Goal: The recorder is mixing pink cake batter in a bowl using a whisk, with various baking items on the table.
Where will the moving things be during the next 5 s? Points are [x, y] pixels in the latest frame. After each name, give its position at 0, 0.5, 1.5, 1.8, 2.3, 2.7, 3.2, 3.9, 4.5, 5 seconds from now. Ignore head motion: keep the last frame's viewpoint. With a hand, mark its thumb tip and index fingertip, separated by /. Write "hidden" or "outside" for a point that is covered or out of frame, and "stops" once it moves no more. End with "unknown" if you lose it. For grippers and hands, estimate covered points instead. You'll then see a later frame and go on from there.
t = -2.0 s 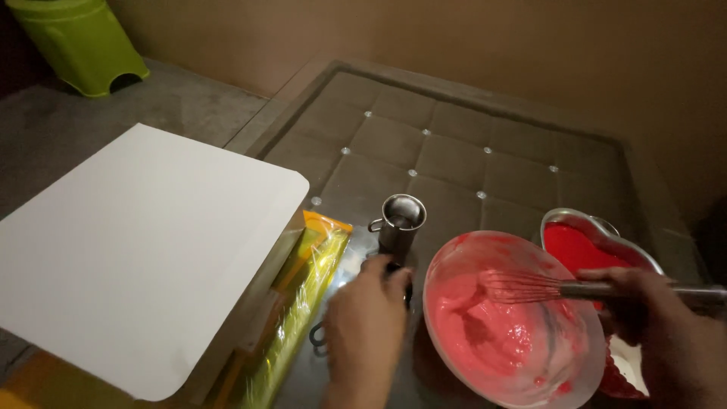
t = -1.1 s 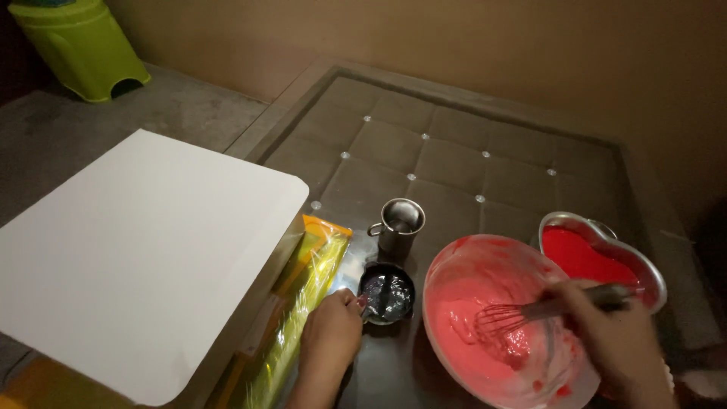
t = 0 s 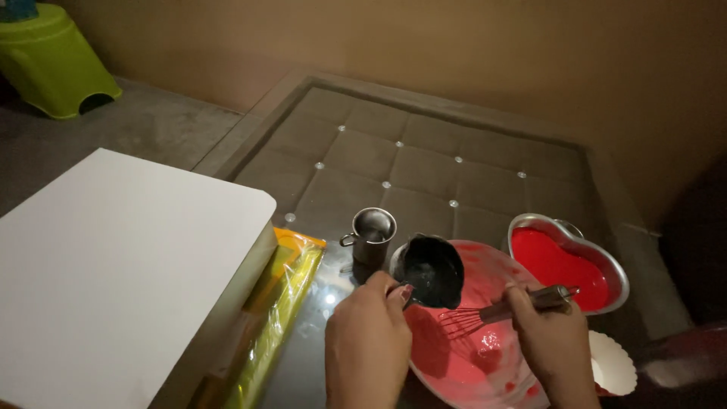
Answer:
metal whisk: [498, 311] [498, 312] [495, 310] [495, 311] [496, 310] [494, 312] [475, 311] [509, 349] [509, 301] [497, 309]
black measuring cup: [427, 273] [438, 276] [362, 286] [351, 295] [357, 293] [362, 298] [351, 290] stops
left hand: [402, 286]/[395, 292] [417, 292]/[412, 290] [317, 264]/[309, 295] [312, 276]/[304, 302] [324, 287]/[321, 305] [340, 290]/[330, 318] [390, 283]/[380, 277] [397, 297]/[400, 271] stops
right hand: [512, 288]/[506, 307] [514, 287]/[511, 314] [512, 287]/[505, 303] [514, 287]/[502, 303] [514, 288]/[507, 307] [513, 288]/[505, 308] [489, 284]/[485, 305] [498, 335]/[492, 342] [503, 297]/[507, 297] [492, 298]/[490, 293]

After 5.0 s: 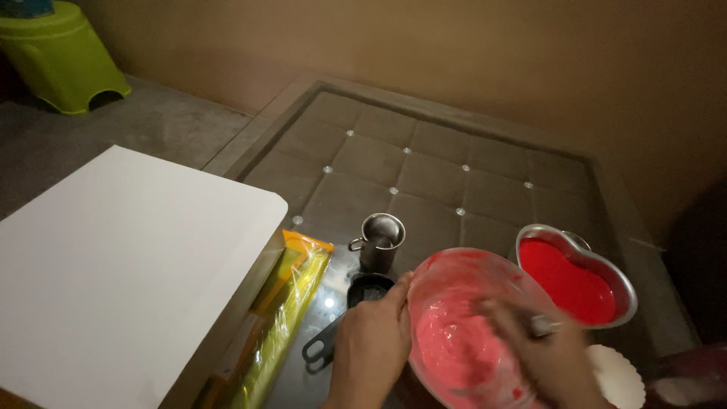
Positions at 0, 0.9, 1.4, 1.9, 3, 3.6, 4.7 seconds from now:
metal whisk: [505, 317] [486, 323] [475, 336] [520, 316] [482, 331] [508, 315] [512, 346]
right hand: [500, 306]/[498, 301] [489, 312]/[483, 315] [482, 328]/[471, 325] [510, 307]/[513, 292] [482, 336]/[493, 329] [515, 301]/[504, 307] [519, 325]/[518, 343]

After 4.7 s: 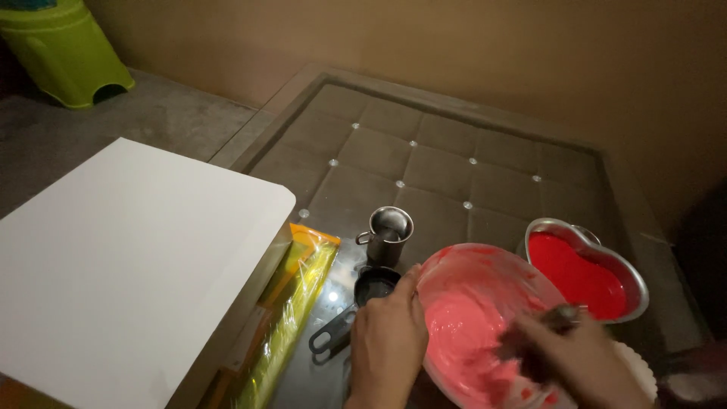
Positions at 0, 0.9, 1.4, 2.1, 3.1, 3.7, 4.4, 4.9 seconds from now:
metal whisk: [518, 341] [502, 333] [493, 324] [507, 344] [515, 351] [520, 318] [522, 363] [517, 364]
right hand: [525, 320]/[524, 338] [513, 315]/[514, 335] [496, 318]/[494, 329] [530, 320]/[511, 331] [537, 355]/[513, 349] [517, 309]/[528, 328] [535, 349]/[523, 354] [535, 354]/[526, 349]

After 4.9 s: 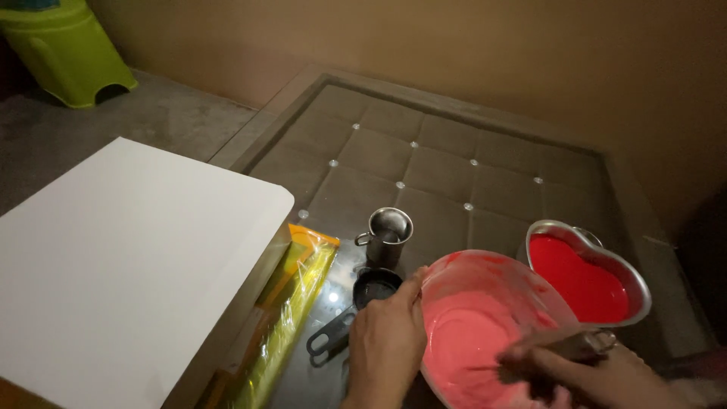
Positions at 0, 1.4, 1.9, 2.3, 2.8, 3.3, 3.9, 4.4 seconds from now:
metal whisk: [518, 366] [506, 362] [528, 348] [531, 333] [536, 315] [514, 331] [604, 305] [563, 316]
left hand: [418, 297]/[423, 268] [419, 297]/[423, 270] [417, 295]/[420, 268] [418, 297]/[421, 266] [420, 296]/[421, 266] [417, 290]/[414, 266] [357, 291]/[342, 292] [357, 293]/[351, 318]
right hand: [537, 356]/[527, 351] [509, 333]/[507, 339] [556, 325]/[536, 336] unknown

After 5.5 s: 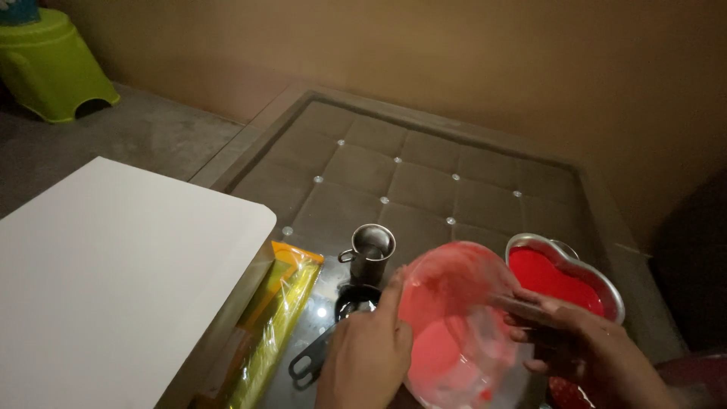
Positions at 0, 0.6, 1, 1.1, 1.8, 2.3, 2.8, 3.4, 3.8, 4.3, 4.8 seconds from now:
metal whisk: [500, 303] [487, 318] [494, 310] [496, 314] [475, 310] [513, 307] [518, 309] [473, 318] [504, 316] [486, 314] [475, 316]
black measuring cup: [356, 306] [356, 306] [356, 306] [356, 306] [356, 306] [356, 306] [356, 306] [356, 306] [356, 306] [358, 301] [375, 259]
translucent mixing bowl of pink batter: [466, 326] [456, 319] [456, 315] [457, 312] [456, 307] [465, 319] [466, 319] [469, 321] [476, 318] stops
left hand: [401, 324]/[399, 270] [398, 317]/[393, 256] [399, 315]/[394, 255] [400, 315]/[394, 254] [398, 316]/[381, 264] [396, 317]/[381, 280] [391, 310]/[386, 282] [393, 305]/[393, 285] [334, 302]/[315, 303] [337, 309]/[333, 324] [348, 276]/[340, 291]
right hand: [548, 307]/[523, 306] [537, 324]/[521, 321] [536, 334]/[528, 317] [536, 338]/[526, 327] [527, 325]/[508, 332] [574, 330]/[558, 329] [577, 330]/[563, 328] [499, 311]/[494, 317] [505, 318]/[504, 321] [502, 310]/[500, 313] [491, 310]/[483, 309]

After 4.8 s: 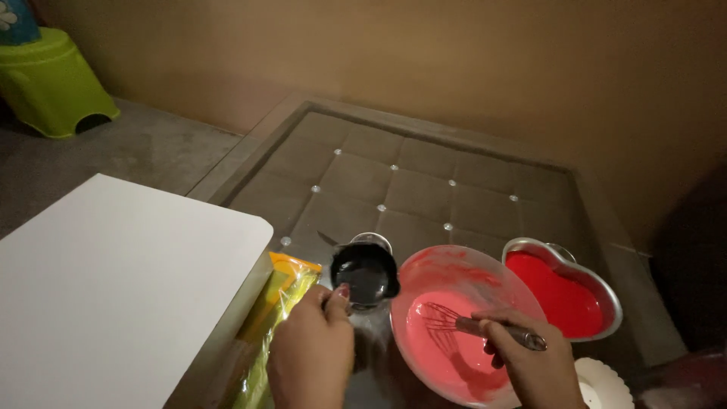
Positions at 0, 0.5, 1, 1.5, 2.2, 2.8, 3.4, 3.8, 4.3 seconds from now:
metal whisk: [470, 326] [470, 325] [474, 328] [473, 329] [475, 328] [477, 352] [504, 360] [504, 368] [502, 376]
black measuring cup: [365, 275] [414, 279] [427, 282] [421, 280] [364, 316] stops
translucent mixing bowl of pink batter: [469, 326] [469, 326] [469, 326] [469, 326] [469, 326] [469, 326] [477, 328] [485, 336] [487, 337]
left hand: [341, 291]/[334, 306] [396, 303]/[390, 305] [411, 306]/[402, 308] [400, 303]/[395, 305] [335, 315]/[328, 327] [344, 317]/[326, 316] [405, 324]/[399, 289] [408, 328]/[403, 290] [404, 330]/[404, 292]
right hand: [485, 320]/[478, 319] [487, 319]/[478, 321] [489, 319]/[479, 321] [489, 321]/[479, 321] [490, 321]/[480, 321] [477, 341]/[472, 342] [502, 342]/[500, 349] [504, 345]/[503, 355] [502, 357]/[500, 358]

